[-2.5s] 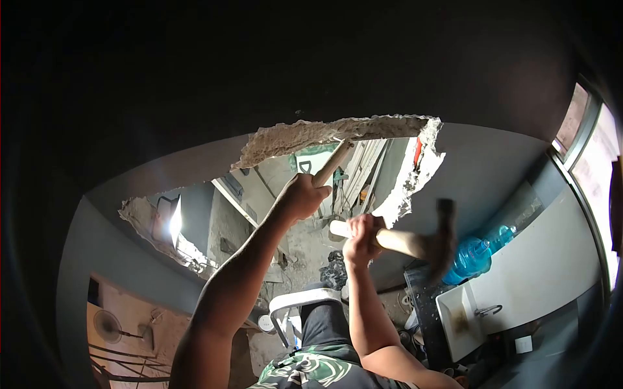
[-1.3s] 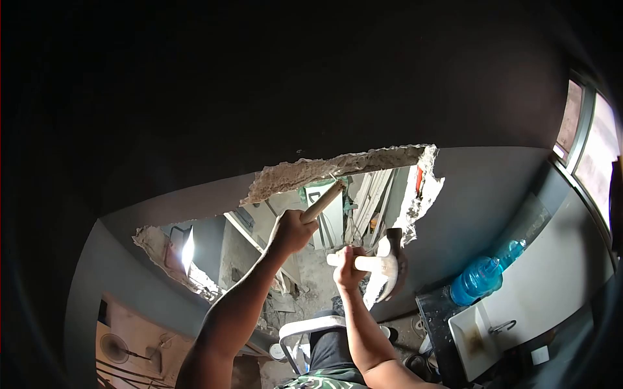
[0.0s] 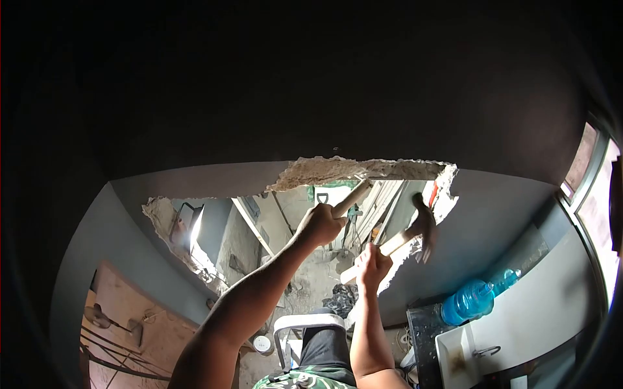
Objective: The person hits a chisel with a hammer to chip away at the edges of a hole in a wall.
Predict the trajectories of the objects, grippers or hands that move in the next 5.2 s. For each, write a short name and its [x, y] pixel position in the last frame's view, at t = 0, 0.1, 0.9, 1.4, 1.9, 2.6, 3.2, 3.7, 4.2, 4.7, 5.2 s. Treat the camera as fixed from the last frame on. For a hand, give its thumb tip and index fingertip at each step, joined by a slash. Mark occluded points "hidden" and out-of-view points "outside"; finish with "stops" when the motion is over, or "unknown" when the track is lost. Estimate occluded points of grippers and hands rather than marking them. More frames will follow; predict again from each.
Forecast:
claw hammer with wooden handle: [399, 240] [410, 258] [397, 247] [427, 267] [412, 242] [408, 251] [419, 237] [417, 240] [409, 230] [435, 257] [396, 216]
wooden-handled chisel with metal spike: [349, 200] [350, 201] [349, 203] [363, 200] [366, 199] [373, 196] [375, 195] [376, 193] [380, 194] [374, 200] [371, 192]
left hand: [345, 218]/[331, 220] [347, 217]/[333, 220] [344, 223]/[330, 219] [358, 217]/[344, 217] [366, 217]/[347, 215] [375, 207]/[358, 213] [377, 207]/[360, 211] [378, 205]/[361, 211] [379, 198]/[374, 213] [368, 213]/[357, 221] [368, 198]/[359, 215]
right hand: [368, 242]/[365, 254] [372, 243]/[368, 254] [366, 246]/[365, 260] [396, 261]/[396, 270] [387, 244]/[383, 257] [383, 240]/[380, 249] [396, 241]/[397, 250] [390, 244]/[389, 254] [384, 244]/[388, 256] [427, 265]/[412, 269] [403, 233]/[386, 244]

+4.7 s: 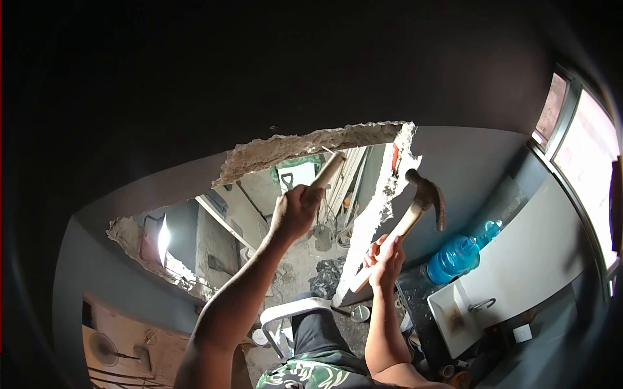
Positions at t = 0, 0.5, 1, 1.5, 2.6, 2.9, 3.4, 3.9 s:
claw hammer with wooden handle: [405, 225] [353, 187] [361, 191] [381, 278] [359, 196] [379, 209] [357, 197] [352, 208]
wooden-handled chisel with metal spike: [325, 174] [321, 167] [322, 159] [286, 252] [327, 168] [333, 166] [336, 162] [325, 168]
left hand: [321, 189]/[312, 199] [319, 174]/[313, 192] [328, 159]/[325, 173] [289, 250]/[286, 259] [325, 173]/[315, 191] [334, 174]/[322, 185] [339, 180]/[335, 182] [320, 182]/[312, 183]
right hand: [397, 235]/[382, 241] [364, 204]/[348, 219] [367, 197]/[352, 217] [386, 278]/[374, 294] [368, 208]/[346, 220] [378, 211]/[351, 219] [367, 202]/[344, 218] [362, 212]/[341, 231]

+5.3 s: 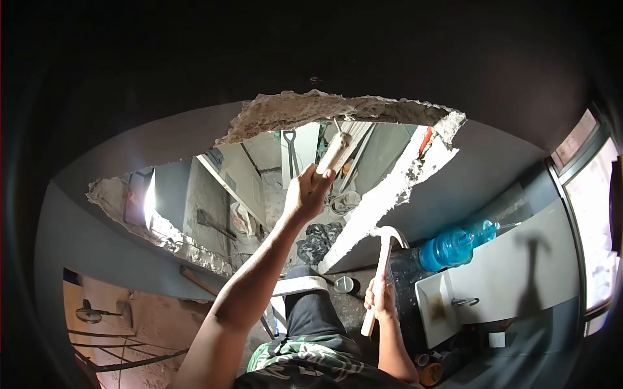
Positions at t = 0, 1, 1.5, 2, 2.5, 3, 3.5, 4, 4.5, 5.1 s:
claw hammer with wooden handle: [382, 266] [370, 280] [366, 298] [362, 314] [359, 328] hidden hidden hidden [362, 318] [375, 280]
wooden-handled chisel with metal spike: [332, 156] [329, 209] [277, 269] [276, 281] [262, 263] outside outside [307, 279] [367, 162] [369, 139]
left hand: [333, 171]/[324, 180] [324, 229]/[315, 220] [283, 281]/[280, 279] [285, 288]/[279, 289] [279, 276]/[278, 275] unknown
right hand: [387, 268]/[374, 287] [373, 278]/[364, 296] [357, 337]/[358, 337] [348, 376]/[348, 374] [348, 342]/[355, 349] [339, 328]/[340, 330] [341, 328]/[343, 328] [363, 359]/[364, 355] [358, 331]/[364, 334] [359, 290]/[357, 289]

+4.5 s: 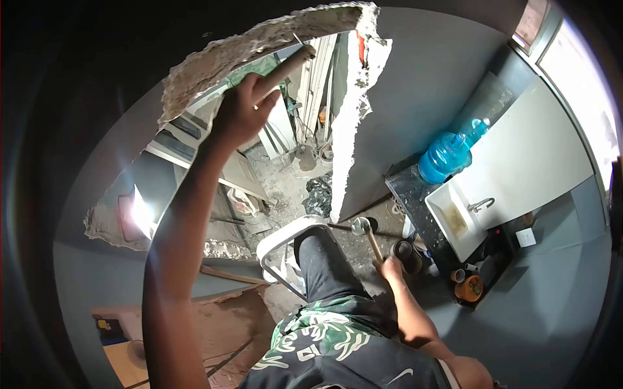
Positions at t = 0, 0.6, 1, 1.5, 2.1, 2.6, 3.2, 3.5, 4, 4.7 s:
claw hammer with wooden handle: [374, 244] [363, 195] [364, 181] [332, 135] [306, 99] [311, 107] [321, 133] [327, 145] [311, 78] [327, 132]
wooden-handled chisel with metal spike: [280, 73] [274, 55] [273, 54] [265, 52] [269, 52] [270, 51] [275, 65] [269, 51] [274, 47] [290, 62]
left hand: [277, 89]/[266, 86] [270, 67]/[258, 61] [268, 66]/[258, 61] [258, 66]/[243, 72] [259, 65]/[248, 74] [264, 66]/[250, 78] [271, 77]/[253, 84] [267, 61]/[247, 73] [274, 63]/[257, 78] [286, 77]/[269, 91]
right hand: [374, 258]/[382, 260] [350, 209]/[348, 210] [341, 173]/[342, 177] [311, 113]/[319, 119] [308, 99]/[315, 103] [313, 96]/[320, 100] [319, 125]/[327, 133] [311, 117]/[318, 124] [309, 102]/[316, 97] [316, 129]/[324, 132]

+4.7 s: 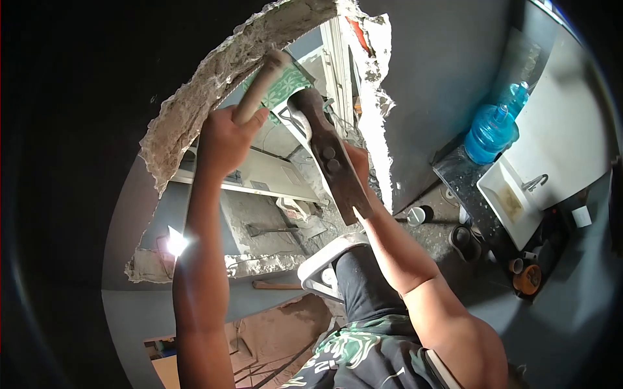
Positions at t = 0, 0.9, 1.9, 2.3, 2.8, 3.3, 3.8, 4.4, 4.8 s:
claw hammer with wooden handle: [331, 158] [340, 193] [297, 139] [285, 112] [314, 188] [289, 125] [269, 101] [342, 176] [347, 176]
wooden-handled chisel with metal spike: [259, 88] [231, 92] [239, 88] [237, 91] [240, 88] [235, 91] [239, 90] stops
left hand: [259, 108]/[246, 130] [232, 106]/[225, 118] [245, 101]/[243, 119] [252, 94]/[250, 101] [247, 95]/[244, 109] [243, 102]/[243, 115] [258, 101]/[251, 99] [253, 99]/[245, 118] [244, 100]/[239, 113]
right hand: [315, 159]/[328, 158] [298, 144]/[314, 155] [294, 120]/[305, 123] [306, 116]/[310, 115] [306, 130]/[328, 140] [296, 121]/[308, 124] [304, 122]/[312, 120] [343, 180]/[351, 178] [299, 150]/[314, 148]

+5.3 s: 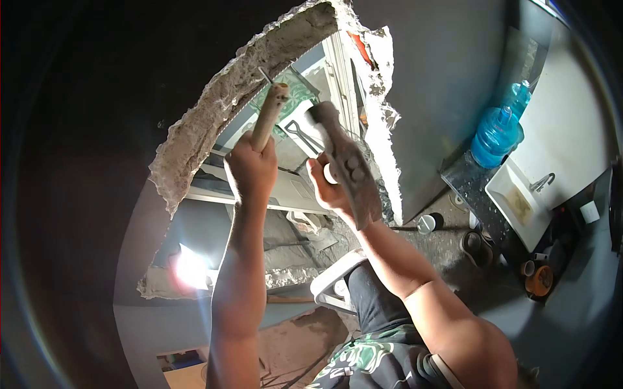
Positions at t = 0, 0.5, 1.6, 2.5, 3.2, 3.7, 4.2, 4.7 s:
claw hammer with wooden handle: [346, 168] [379, 174] [373, 150] [353, 230] [314, 213] [337, 211] [289, 142] [316, 178]
wooden-handled chisel with metal spike: [268, 117] [253, 101] [281, 140] [242, 116] [256, 117] [246, 113] [246, 113] [248, 106]
left hand: [266, 131]/[260, 142] [255, 116]/[249, 134] [291, 156]/[279, 163] [254, 122]/[252, 141] [256, 125]/[255, 137] [251, 122]/[248, 136] [254, 124]/[254, 132] [252, 117]/[256, 130]
right hand: [310, 163]/[318, 167] [318, 152]/[324, 165] [359, 182]/[366, 188] [320, 168]/[332, 178] [306, 171]/[322, 177] [316, 171]/[332, 182] [302, 153]/[313, 156] [303, 147]/[316, 149]

